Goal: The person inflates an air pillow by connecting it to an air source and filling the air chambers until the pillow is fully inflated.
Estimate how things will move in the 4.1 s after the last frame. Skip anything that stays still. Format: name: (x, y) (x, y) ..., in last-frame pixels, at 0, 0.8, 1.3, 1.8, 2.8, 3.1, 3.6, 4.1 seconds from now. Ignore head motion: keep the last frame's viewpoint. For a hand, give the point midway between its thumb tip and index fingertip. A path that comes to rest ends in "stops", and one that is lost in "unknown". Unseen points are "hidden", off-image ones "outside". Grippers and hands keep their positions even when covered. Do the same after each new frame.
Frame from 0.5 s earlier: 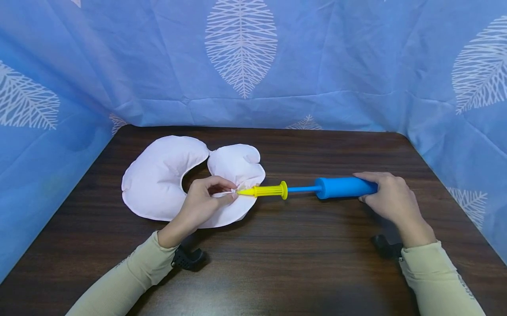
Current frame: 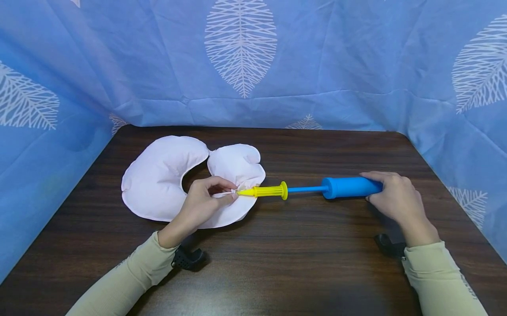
blue and yellow hand pump: (335, 188) (301, 191) (304, 191) (332, 187) (298, 191) (298, 191) (320, 187) (332, 187)
right hand: (372, 184) (334, 190) (341, 189) (369, 184) (331, 190) (333, 189) (356, 184) (368, 184)

